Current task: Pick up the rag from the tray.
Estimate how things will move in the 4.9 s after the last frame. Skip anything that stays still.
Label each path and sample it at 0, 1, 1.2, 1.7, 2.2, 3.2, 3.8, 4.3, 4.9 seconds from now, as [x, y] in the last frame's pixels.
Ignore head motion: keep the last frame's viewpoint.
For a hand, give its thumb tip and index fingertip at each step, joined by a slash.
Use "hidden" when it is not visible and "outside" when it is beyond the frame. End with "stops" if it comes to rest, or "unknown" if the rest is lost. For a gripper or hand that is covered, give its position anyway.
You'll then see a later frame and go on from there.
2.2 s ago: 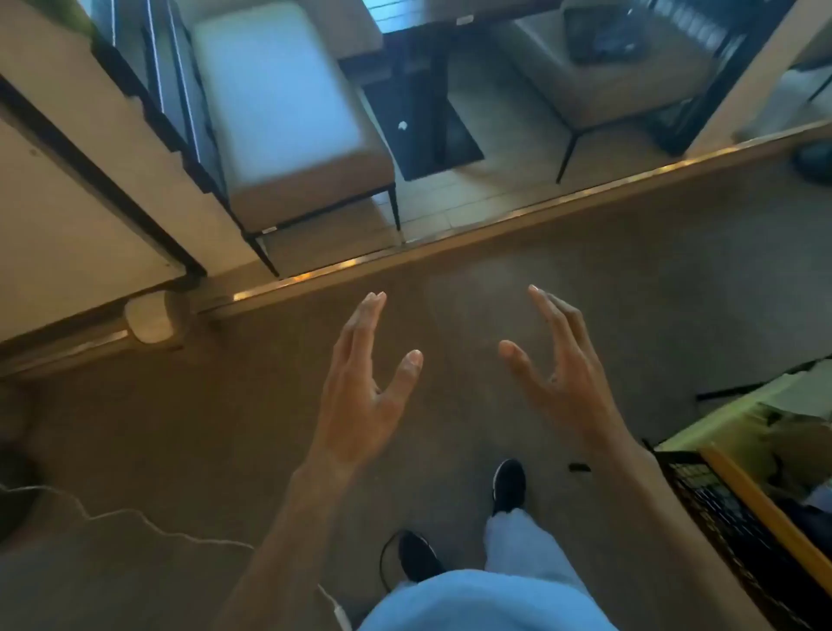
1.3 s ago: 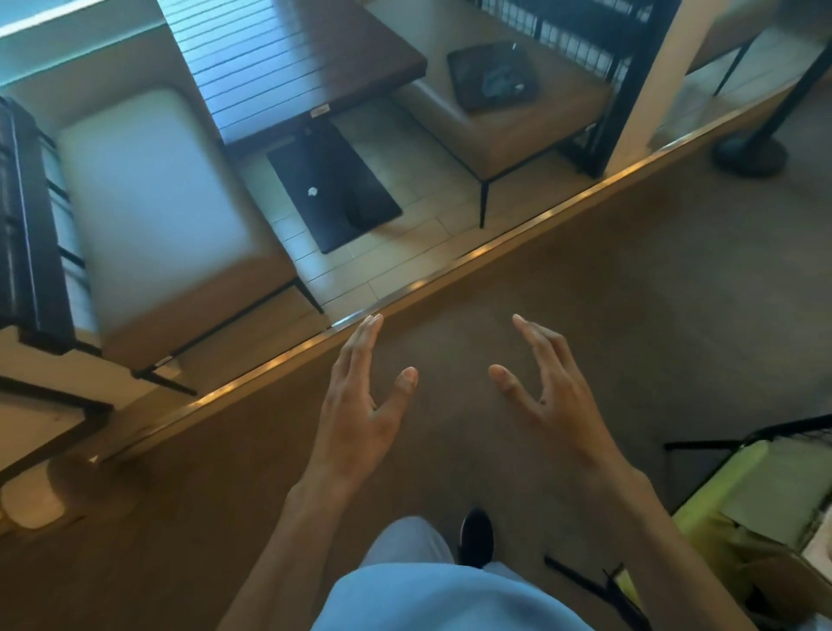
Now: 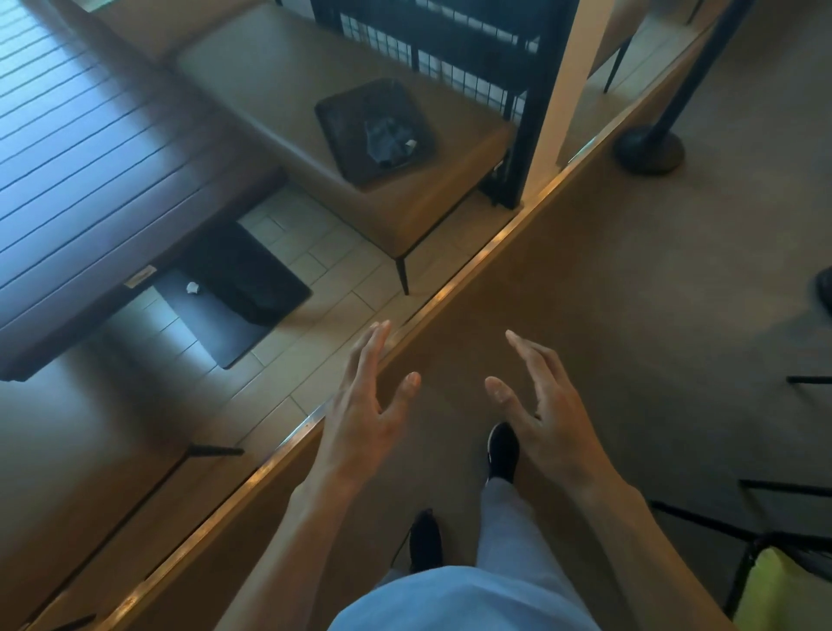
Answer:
dark blue-gray rag: [390, 141] [390, 141] [390, 141] [390, 141] [390, 141] [390, 141] [390, 141] [392, 140] [400, 90]
left hand: [420, 374]/[388, 317] [530, 146]/[502, 108] [531, 133]/[505, 95] [499, 59]/[477, 23] [464, 28]/[438, 1] [422, 27]/[395, 16] [383, 106]/[364, 101] [381, 126]/[366, 126] [391, 89]/[387, 77]
right hand: [492, 381]/[509, 329] [571, 135]/[569, 115] [574, 119]/[571, 102] [537, 46]/[535, 33] outside [432, 12]/[423, 8] [387, 97]/[384, 98] [387, 126]/[385, 126] [400, 76]/[392, 72]

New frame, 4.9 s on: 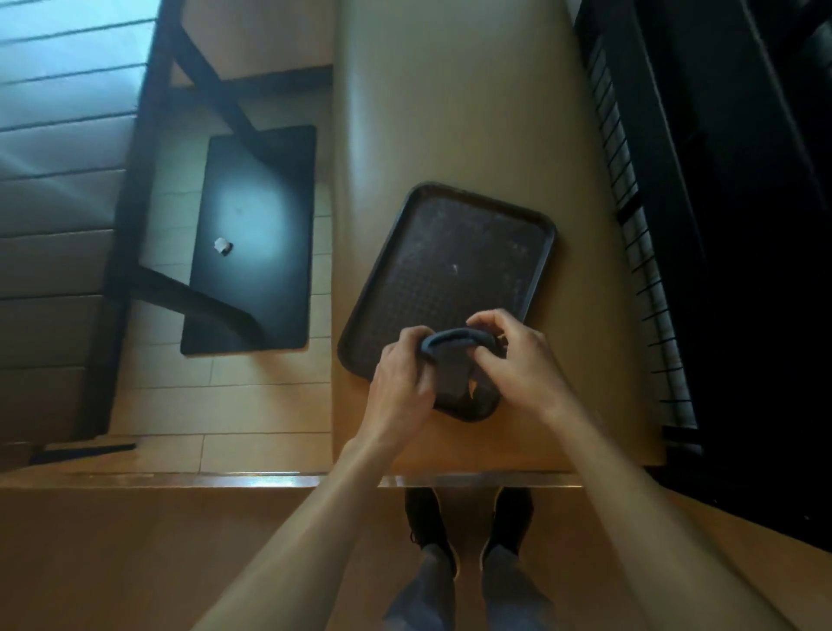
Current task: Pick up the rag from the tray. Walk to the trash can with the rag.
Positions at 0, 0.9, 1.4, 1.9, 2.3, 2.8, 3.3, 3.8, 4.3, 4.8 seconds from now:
dark blue-gray rag: [455, 362] outside outside outside outside outside outside outside outside outside

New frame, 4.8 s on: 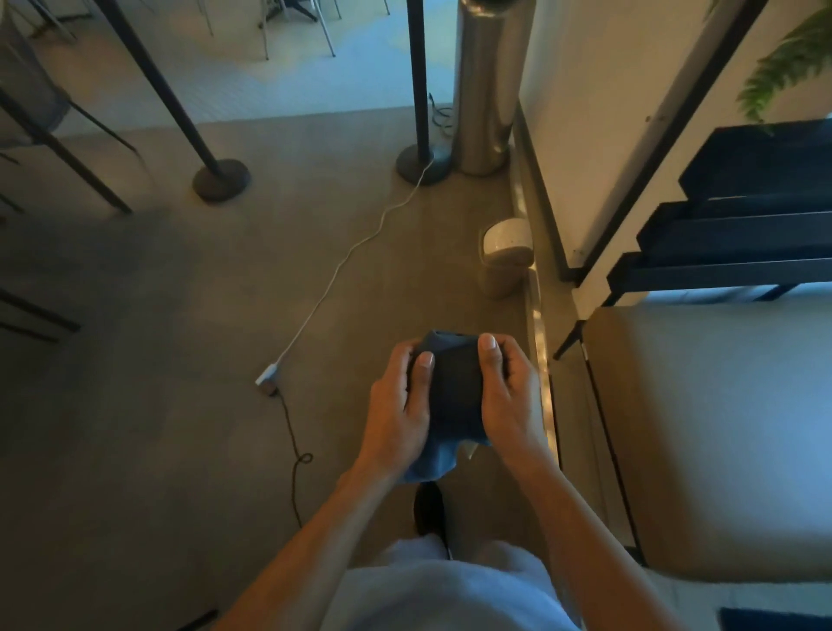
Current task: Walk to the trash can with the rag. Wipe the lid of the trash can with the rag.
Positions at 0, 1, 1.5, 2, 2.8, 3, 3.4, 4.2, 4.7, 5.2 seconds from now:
dark blue-gray rag: [451, 397] [405, 150] [401, 93] [403, 55] [472, 48] [473, 48] [458, 37] [451, 71] [464, 121] [477, 174]
left hand: [431, 354]/[439, 353] [387, 120]/[394, 125] [389, 69]/[397, 73] [402, 37]/[404, 39] [482, 25]/[481, 32] [486, 27]/[485, 38] [475, 19]/[473, 31] [464, 60]/[477, 60] [468, 117]/[476, 120] [471, 176]/[488, 174]
right hand: [488, 339]/[469, 349] [424, 118]/[414, 133] [423, 67]/[417, 78] [430, 40]/[424, 50] [502, 46]/[494, 55] [503, 46]/[495, 55] [481, 36]/[478, 44] [464, 76]/[467, 81] [477, 121]/[479, 127] [485, 176]/[489, 178]

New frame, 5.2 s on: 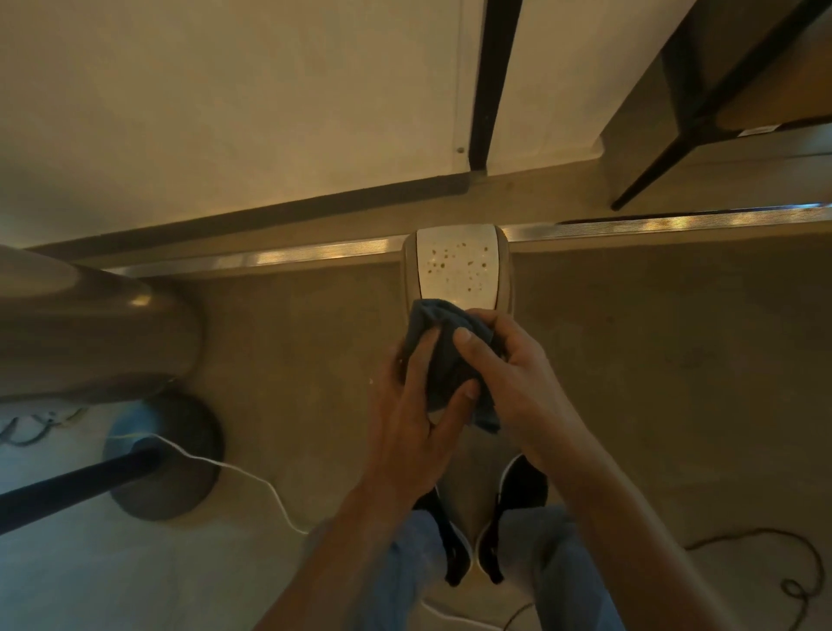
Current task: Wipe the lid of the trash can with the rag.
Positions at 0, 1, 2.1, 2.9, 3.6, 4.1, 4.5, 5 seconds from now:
dark blue-gray rag: [446, 360] [412, 304] [424, 298] [426, 289] [420, 269] [427, 276] [425, 294] [427, 288]
left hand: [469, 381]/[437, 322] [407, 313]/[395, 291] [429, 299]/[411, 277] [416, 270]/[406, 248] [420, 224]/[424, 214] [415, 242]/[413, 223] [426, 294]/[409, 268] [428, 292]/[415, 265]
right hand: [463, 331]/[455, 319] [491, 251]/[475, 245] [480, 237]/[469, 228] stops

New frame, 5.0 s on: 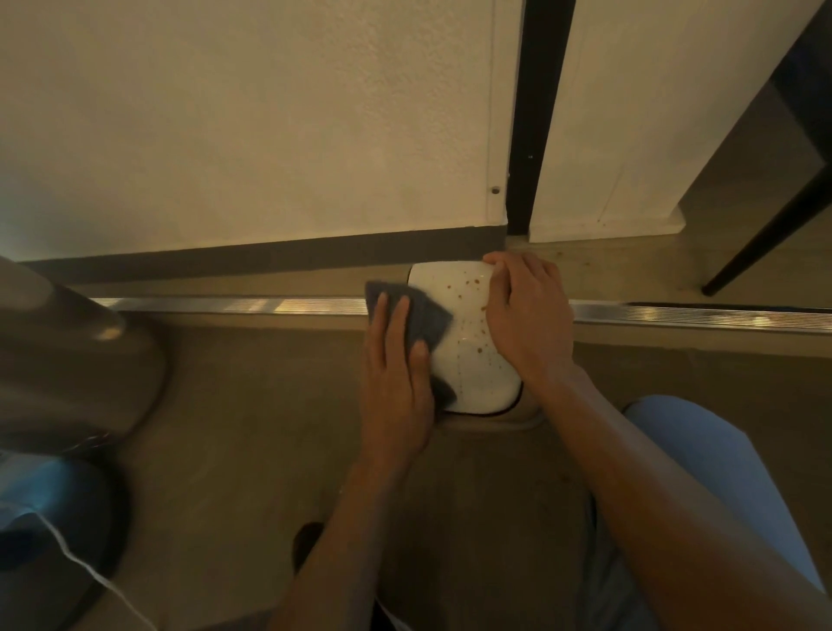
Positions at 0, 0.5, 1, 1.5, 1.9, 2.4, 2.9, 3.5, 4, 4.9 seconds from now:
dark blue-gray rag: [417, 336] [421, 319] [431, 327] [429, 318] [427, 326] [429, 318] [422, 320] [427, 321] [427, 325] [410, 341]
left hand: [417, 342]/[403, 300] [416, 317]/[406, 279] [418, 279]/[418, 255] [424, 257]/[426, 249] [419, 272]/[424, 247] [423, 296]/[425, 268] [424, 309]/[422, 276] [419, 262]/[425, 246] [420, 268]/[425, 252] [420, 356]/[399, 311]

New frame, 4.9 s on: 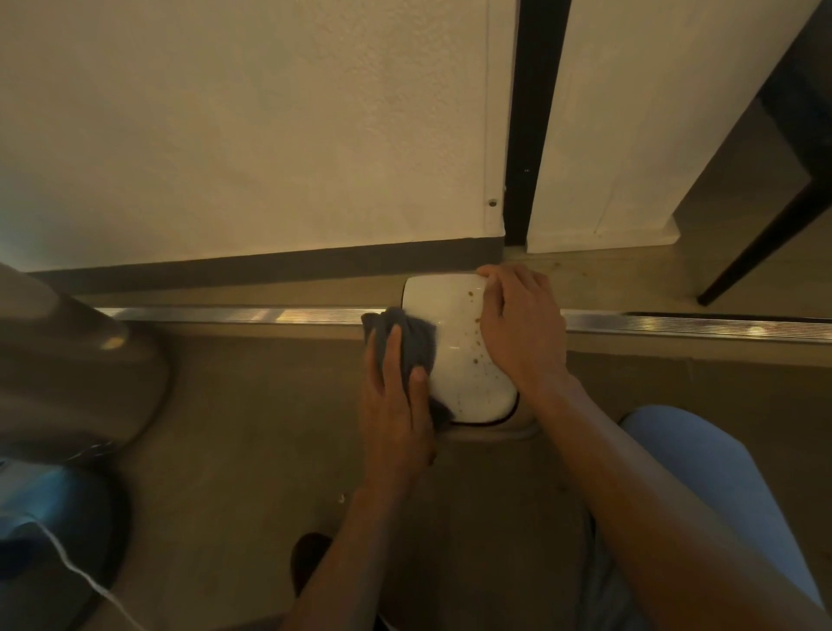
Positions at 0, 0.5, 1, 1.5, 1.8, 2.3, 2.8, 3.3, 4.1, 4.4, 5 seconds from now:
dark blue-gray rag: [408, 351] [411, 351] [415, 332] [434, 325] [418, 332] [410, 335] [419, 318] [433, 311] [435, 304] [435, 303] [410, 340]
left hand: [417, 366]/[397, 322] [419, 363]/[392, 322] [416, 339]/[402, 302] [423, 298]/[427, 276] [410, 268]/[420, 275] [405, 274]/[423, 282] [425, 265]/[437, 278] [445, 267]/[452, 270] [444, 276]/[457, 267] [446, 270]/[455, 269] [417, 359]/[402, 320]

